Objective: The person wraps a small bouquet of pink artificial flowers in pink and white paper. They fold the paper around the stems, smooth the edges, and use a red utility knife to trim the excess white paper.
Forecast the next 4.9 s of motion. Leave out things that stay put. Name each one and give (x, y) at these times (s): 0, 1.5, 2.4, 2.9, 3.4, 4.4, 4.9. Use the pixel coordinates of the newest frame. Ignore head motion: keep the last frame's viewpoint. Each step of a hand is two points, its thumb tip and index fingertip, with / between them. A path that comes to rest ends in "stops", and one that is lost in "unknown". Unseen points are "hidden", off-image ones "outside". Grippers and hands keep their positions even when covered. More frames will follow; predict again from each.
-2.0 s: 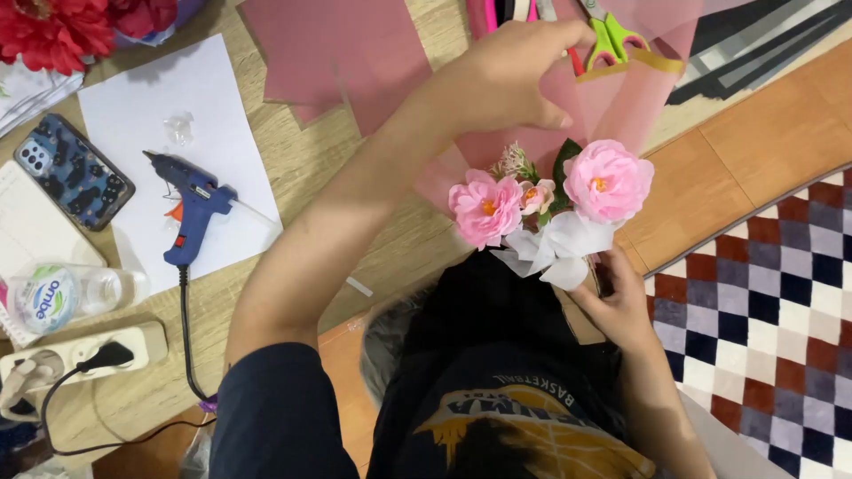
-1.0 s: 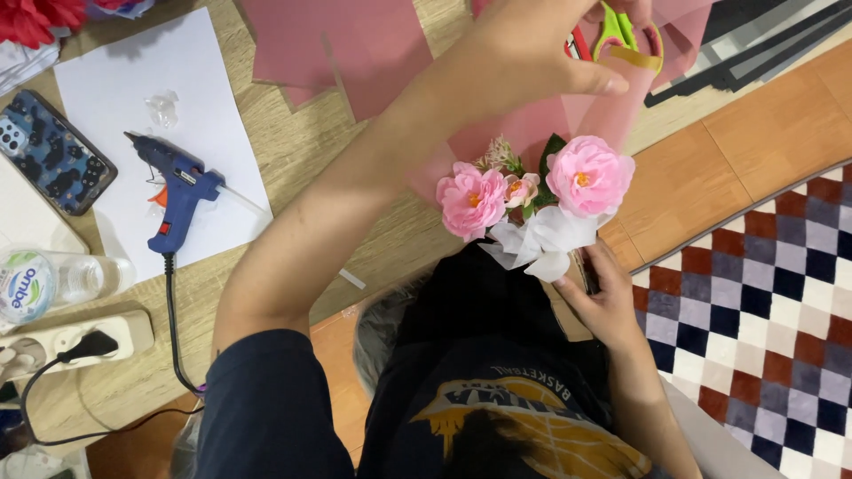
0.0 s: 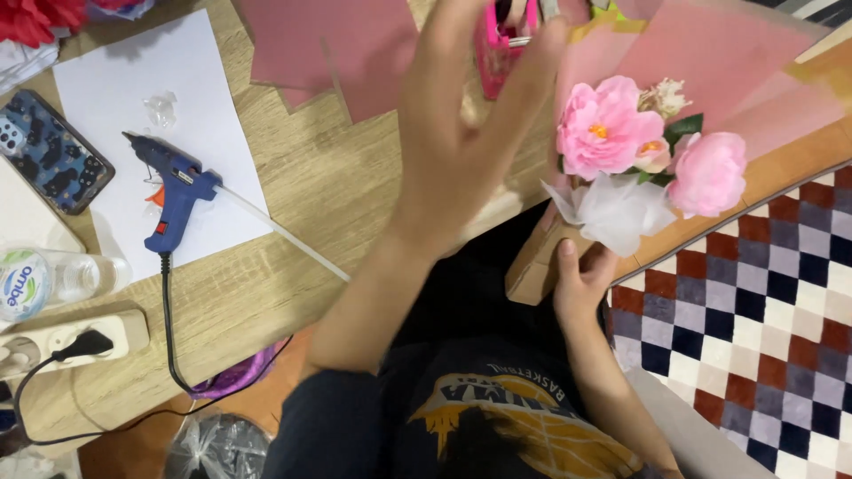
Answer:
pink flower bouquet: (636, 157) (605, 232) (613, 246) (609, 247) (603, 242) (604, 192) (614, 195)
right hand: (565, 242)/(607, 215) (733, 204)/(732, 224) (720, 196)/(729, 219) (717, 189)/(710, 203) (751, 226)/(728, 209) (627, 268)/(657, 233) (643, 255)/(657, 242)

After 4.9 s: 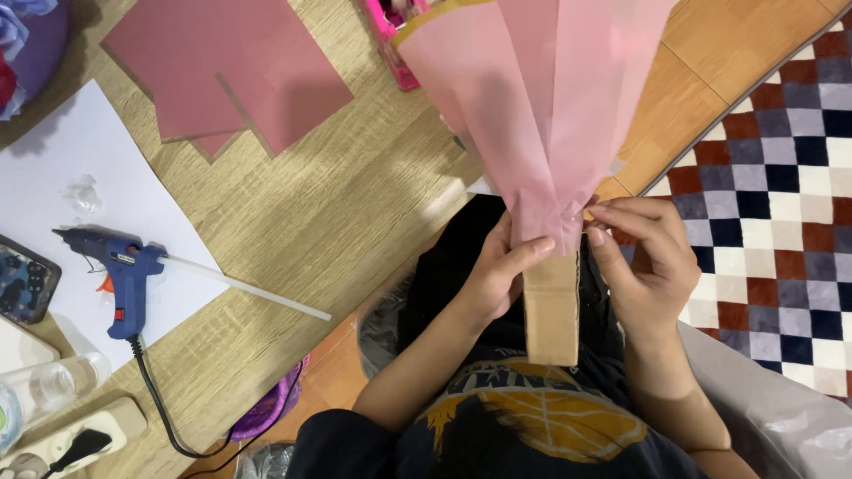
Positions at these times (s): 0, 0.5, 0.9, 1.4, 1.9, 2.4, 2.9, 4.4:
pink flower bouquet: (549, 166) (545, 165) (537, 160) (534, 160) (526, 159) (522, 159) (521, 160) (567, 186)
left hand: (557, 241)/(556, 194) (557, 247)/(553, 196) (558, 255)/(534, 185) (554, 250)/(534, 194) (550, 246)/(526, 197) (548, 237)/(520, 181) (560, 243)/(525, 174) (550, 274)/(550, 226)
right hand: (591, 224)/(602, 206) (584, 228)/(593, 208) (581, 220)/(585, 216) (578, 209)/(581, 209) (593, 211)/(595, 214) (557, 216)/(570, 201) (563, 208)/(573, 207) (676, 144)/(699, 69)

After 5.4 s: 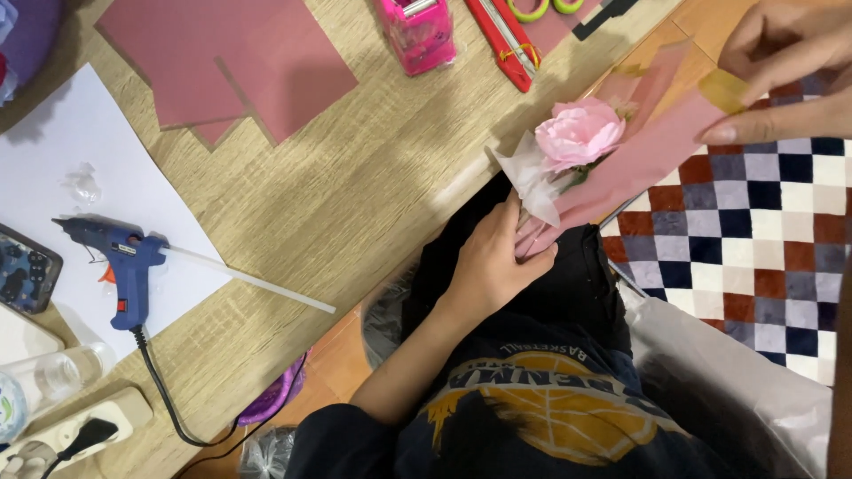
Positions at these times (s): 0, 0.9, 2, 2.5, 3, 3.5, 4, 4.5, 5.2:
pink flower bouquet: (588, 166) (606, 176) (591, 171) (596, 176) (570, 182) (574, 175) (551, 183) (547, 190) (546, 198)
left hand: (556, 249)/(533, 183) (552, 244)/(527, 179) (559, 257)/(531, 183) (545, 267)/(503, 210) (516, 232)/(462, 194) (534, 225)/(497, 201) (538, 235)/(508, 192) (545, 259)/(540, 209) (536, 271)/(536, 224)
right hand: (717, 141)/(710, 115) (713, 192)/(709, 218) (807, 123)/(771, 161) unknown

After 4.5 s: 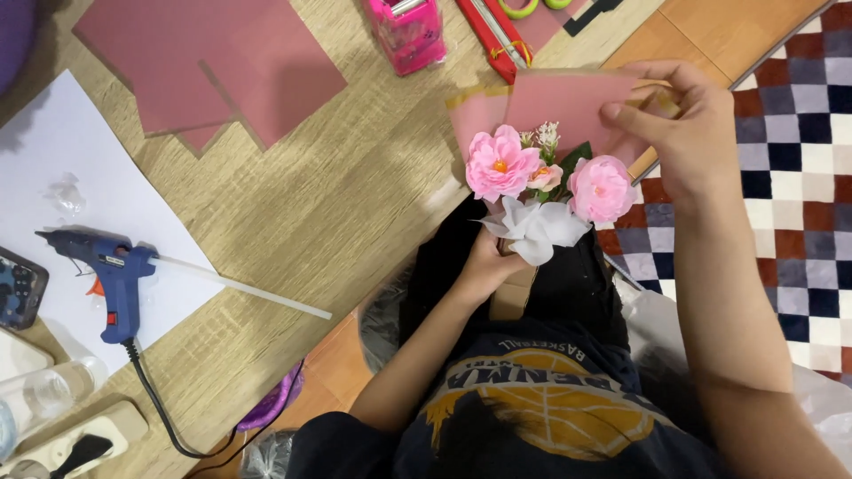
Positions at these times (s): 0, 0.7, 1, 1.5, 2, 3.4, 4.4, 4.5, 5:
pink flower bouquet: (543, 186) (542, 194) (542, 193) (541, 192) (549, 194) (479, 170) (265, 96) (247, 97) (257, 135)
left hand: (543, 255)/(537, 205) (534, 268)/(533, 220) (535, 266)/(535, 220) (535, 269)/(531, 217) (540, 271)/(537, 216) (502, 273)/(477, 214) (311, 240)/(260, 200) (314, 233)/(250, 184) (327, 226)/(309, 207)
right hand: (604, 114)/(623, 75) (725, 112)/(686, 106) (681, 158)/(648, 156) (598, 137)/(609, 123) (617, 122)/(648, 90) (527, 34)/(542, 18) (364, 209)/(358, 141) (357, 216)/(347, 145) (353, 221)/(346, 175)

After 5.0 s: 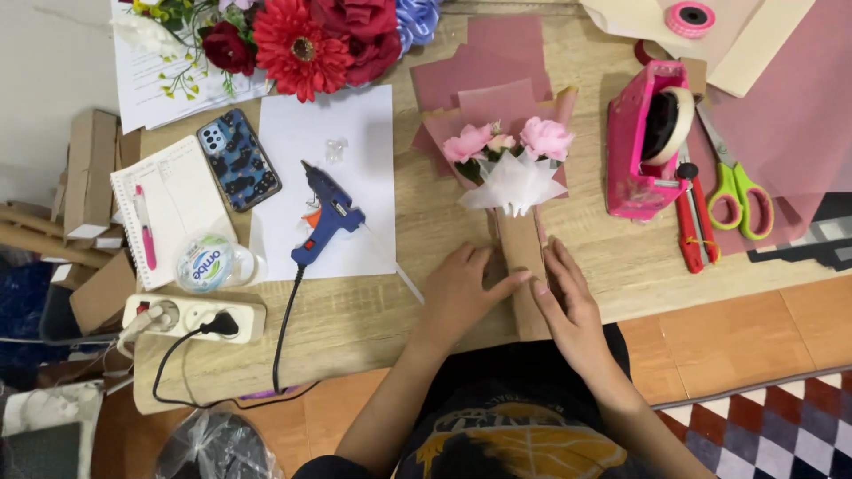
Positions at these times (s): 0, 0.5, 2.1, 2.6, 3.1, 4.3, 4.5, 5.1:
pink flower bouquet: (514, 193) (507, 110) stops
white wrapping paper sheets: (623, 16) (623, 16) (623, 16) (623, 16) (623, 16) (530, 176) (526, 255) (521, 279)
cream paper sheet with gold border: (722, 27) (722, 27) (756, 9) (818, 54) (798, 75) stops
pink ribbon roll: (690, 19) (690, 19) (747, 19) (739, 66) (729, 62) stops
left hand: (531, 277)/(496, 254) (471, 190)/(457, 186) (566, 261)/(563, 234) (558, 246)/(552, 226) (559, 207)/(566, 199) (488, 169)/(425, 127) (474, 236)/(455, 185) (457, 261)/(459, 241)
right hand: (537, 284)/(543, 250) (591, 222)/(592, 200) outside outside (767, 88)/(820, 46) (536, 331)/(552, 326) (571, 380)/(568, 383) (576, 298)/(622, 244)

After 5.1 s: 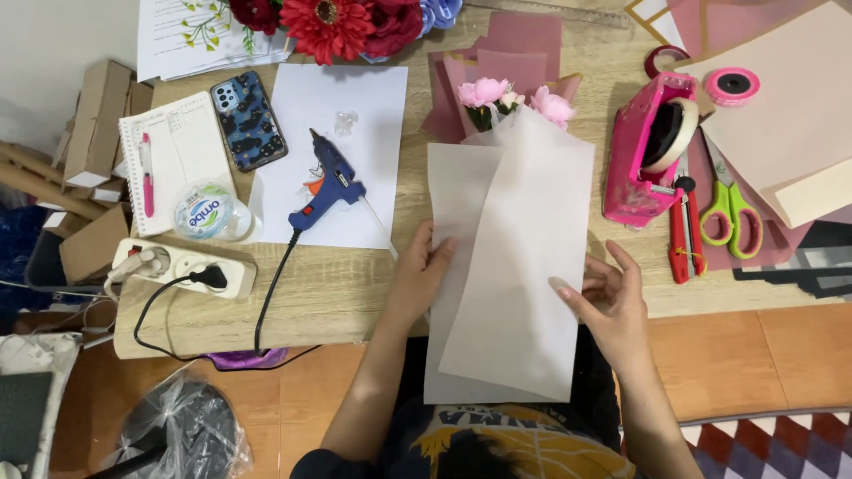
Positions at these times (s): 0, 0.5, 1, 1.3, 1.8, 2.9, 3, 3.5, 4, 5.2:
white wrapping paper sheets: (509, 266) (526, 270) (512, 260) (501, 266) (508, 266) (495, 242) (494, 242) (511, 228) (517, 224) (498, 224)
left hand: (449, 241)/(454, 224) (487, 282)/(444, 230) (463, 276)/(440, 224) (456, 255)/(424, 212) (467, 255)/(445, 216) (440, 230)/(436, 205) (440, 230)/(440, 206) (460, 242)/(440, 206) (458, 241)/(447, 206) (458, 239)/(441, 217)
right hand: (560, 292)/(610, 245) (579, 301)/(583, 289) (559, 298)/(560, 276) (553, 302)/(554, 272) (559, 295)/(560, 276) (558, 297)/(551, 296) (558, 296)/(570, 313) (552, 315)/(562, 310) (560, 328)/(551, 304) (544, 323)/(545, 314)

